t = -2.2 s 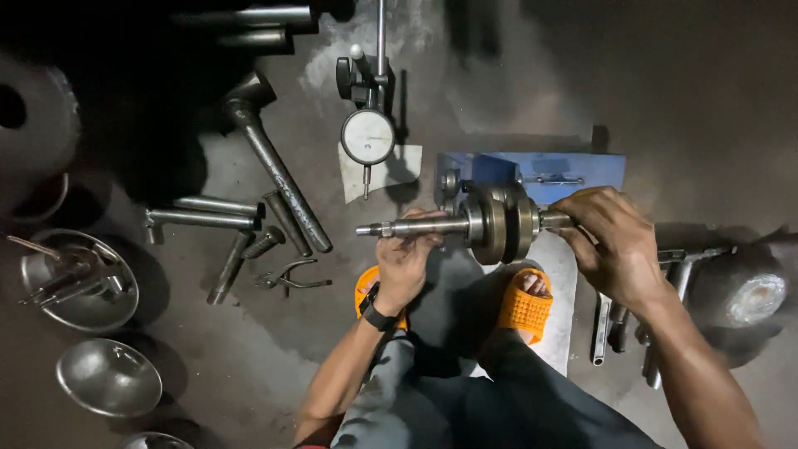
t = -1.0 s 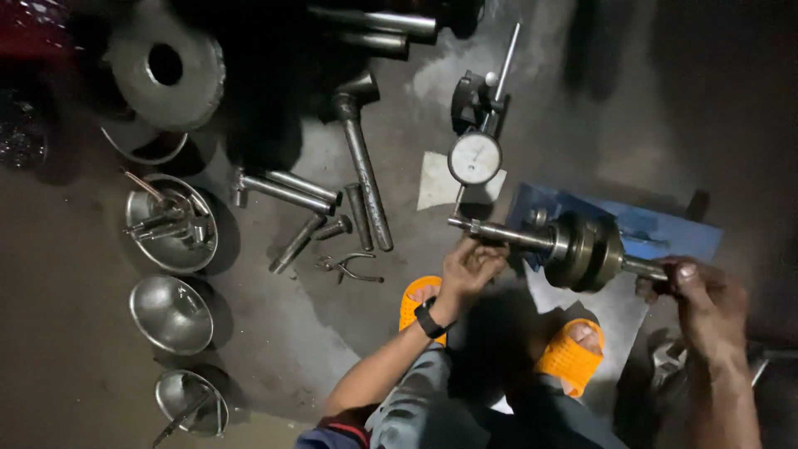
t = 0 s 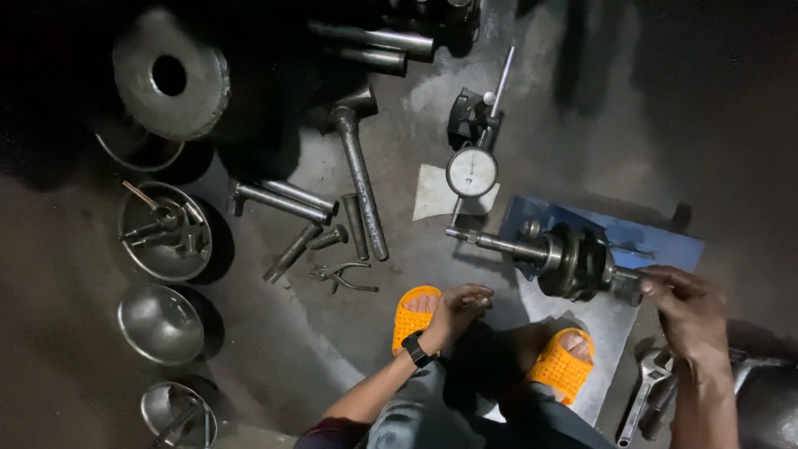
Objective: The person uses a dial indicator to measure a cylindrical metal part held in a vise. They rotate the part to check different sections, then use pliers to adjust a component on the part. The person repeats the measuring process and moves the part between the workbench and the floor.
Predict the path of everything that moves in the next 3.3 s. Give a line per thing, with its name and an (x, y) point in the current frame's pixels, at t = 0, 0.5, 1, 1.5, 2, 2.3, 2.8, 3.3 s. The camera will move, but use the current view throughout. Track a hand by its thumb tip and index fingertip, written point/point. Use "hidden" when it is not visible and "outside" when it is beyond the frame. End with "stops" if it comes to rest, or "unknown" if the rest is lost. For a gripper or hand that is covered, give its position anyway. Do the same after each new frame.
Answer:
left hand: (484, 305)/(488, 294) (484, 303)/(489, 294) (479, 300)/(484, 291) (432, 144)/(448, 89) (444, 140)/(459, 84) stops
right hand: (639, 282)/(635, 278) (660, 272)/(632, 297) (649, 285)/(640, 265) (638, 300)/(646, 274) (658, 279)/(635, 292) (642, 296)/(643, 276) (656, 280)/(636, 284) (650, 285)/(639, 262)

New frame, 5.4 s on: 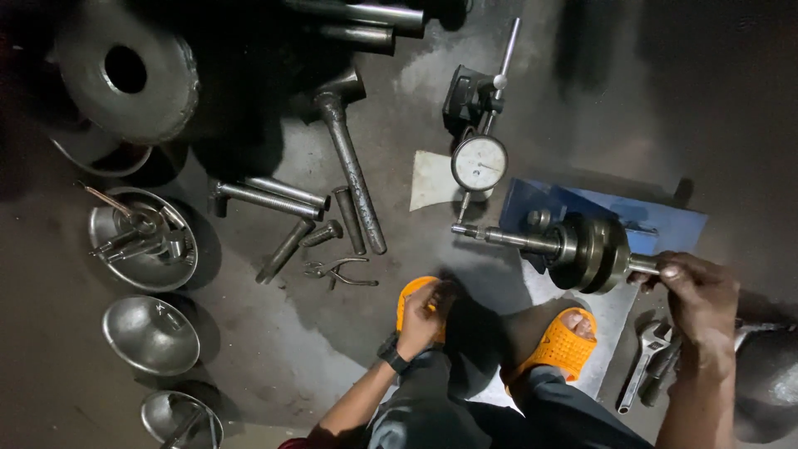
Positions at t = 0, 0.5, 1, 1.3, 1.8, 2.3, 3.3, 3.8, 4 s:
steel crankshaft with connecting rod: (586, 253) (584, 251) (584, 250) (582, 249) (582, 250) (585, 250) (585, 253) (575, 246) (620, 333)
left hand: (451, 296)/(455, 287) (460, 291)/(463, 281) (461, 292)/(464, 280) (462, 292)/(464, 281) (461, 290)/(465, 280) (460, 292)/(464, 281) (461, 291)/(465, 282) (512, 242)/(512, 230) (550, 294)/(552, 286)
right hand: (664, 270)/(652, 275) (663, 282)/(658, 244) (659, 271)/(649, 264) (657, 283)/(661, 258) (657, 282)/(660, 259) (660, 271)/(649, 260) (668, 270)/(648, 280) (655, 257)/(650, 263) (732, 397)/(679, 380)

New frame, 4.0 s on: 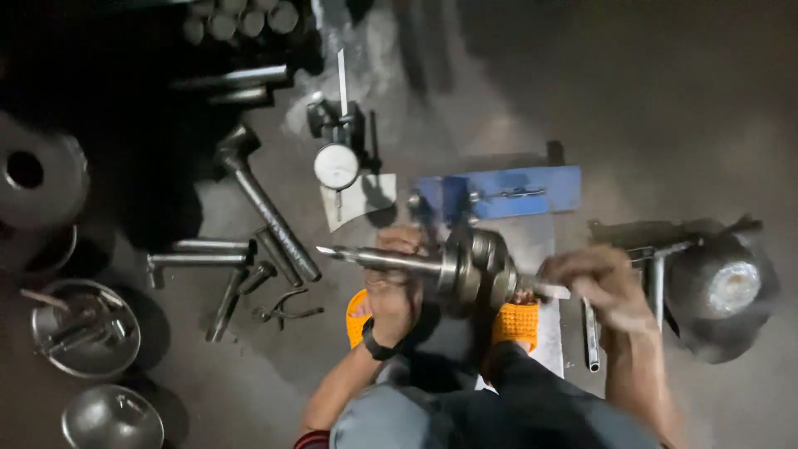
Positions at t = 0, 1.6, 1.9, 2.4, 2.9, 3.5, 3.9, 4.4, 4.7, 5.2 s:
steel crankshaft with connecting rod: (474, 272) outside (705, 289) (450, 243) (447, 228) (458, 226) stops
left hand: (406, 255)/(410, 249) (370, 229)/(378, 217) (582, 297)/(583, 269) (406, 256)/(397, 242) (408, 238)/(402, 227) (408, 272)/(399, 253) (396, 305)/(403, 305) (399, 304)/(403, 296) (384, 309)/(400, 302) (388, 306)/(396, 302)
right hand: (563, 294)/(545, 301) (794, 292)/outside (720, 338)/(758, 265) (503, 258)/(505, 232) (489, 238)/(490, 216) (511, 205)/(514, 242) (514, 224)/(514, 218) (519, 217)/(521, 233) (523, 232)/(519, 221) (514, 245)/(512, 199)

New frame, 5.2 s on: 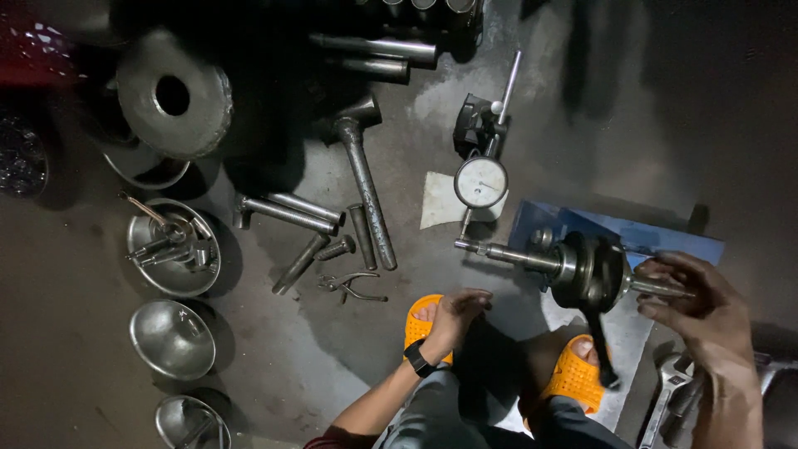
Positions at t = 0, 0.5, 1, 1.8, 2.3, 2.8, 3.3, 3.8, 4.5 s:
steel crankshaft with connecting rod: (587, 272) (588, 272) (585, 270) (774, 430) (485, 348) (153, 224) (166, 175) (156, 177) (214, 256)
metal-handled hammer: (365, 182) (365, 182) (365, 182) (365, 182) (365, 182) (362, 181) (338, 199) (149, 198) (326, 180)
left hand: (455, 310)/(462, 307) (446, 313)/(460, 308) (494, 294)/(497, 284) outside (428, 337)/(438, 326) (131, 235)/(144, 222) (135, 181)/(156, 169) (120, 175)/(150, 169) (206, 280)/(191, 258)
right hand: (649, 312)/(664, 260) (669, 282)/(651, 294) (657, 298)/(660, 282) (793, 393)/(748, 323) (537, 345)/(499, 267) (341, 154)/(355, 106) (299, 153)/(313, 166) (108, 158)/(126, 166) (314, 149)/(321, 142)

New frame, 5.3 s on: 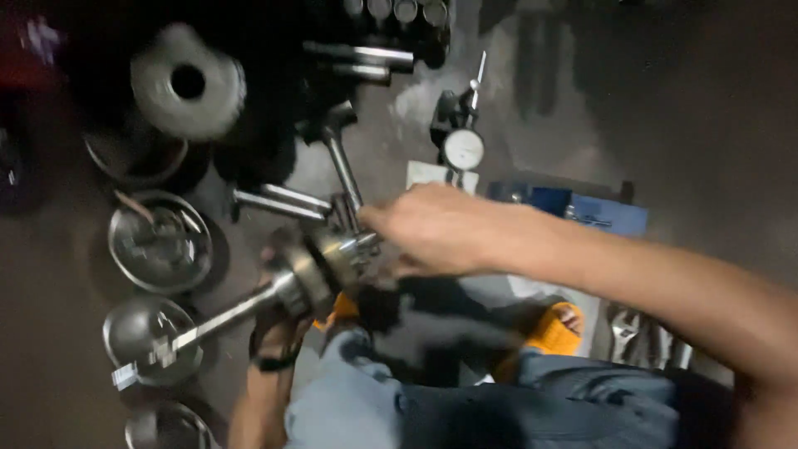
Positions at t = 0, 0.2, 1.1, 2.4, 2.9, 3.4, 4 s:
steel crankshaft with connecting rod: (305, 274) (521, 290) (559, 229) (552, 231) stops
left hand: (294, 372)/(320, 347) (453, 339)/(457, 276) (505, 227)/(509, 218) (497, 277)/(500, 267) (495, 272)/(498, 263) (492, 271)/(496, 263) (426, 158)/(404, 129)
right hand: (397, 272)/(379, 226) (560, 307)/(579, 292) (595, 249)/(598, 229) (607, 241)/(604, 235) (611, 237)/(603, 246) stops

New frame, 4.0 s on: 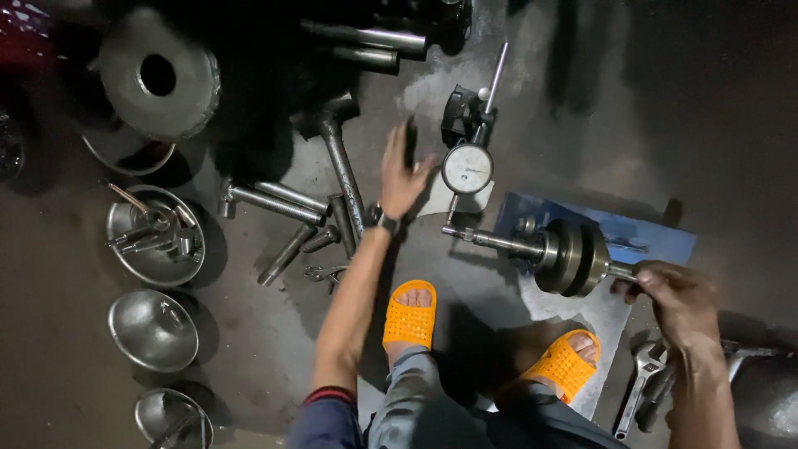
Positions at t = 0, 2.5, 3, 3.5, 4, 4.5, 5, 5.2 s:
left hand: (431, 157)/(408, 123) (448, 136)/(453, 81) (446, 140)/(452, 82) (453, 137)/(452, 81) (442, 139)/(454, 82) (443, 139)/(453, 82) (448, 228)/(442, 209) (457, 302)/(460, 289)
right hand: (639, 269)/(630, 281) (647, 276)/(644, 271) (662, 275)/(642, 254) (644, 275)/(625, 282) (634, 291)/(638, 251) (643, 274)/(626, 279) (643, 290)/(642, 255) (662, 276)/(639, 258)

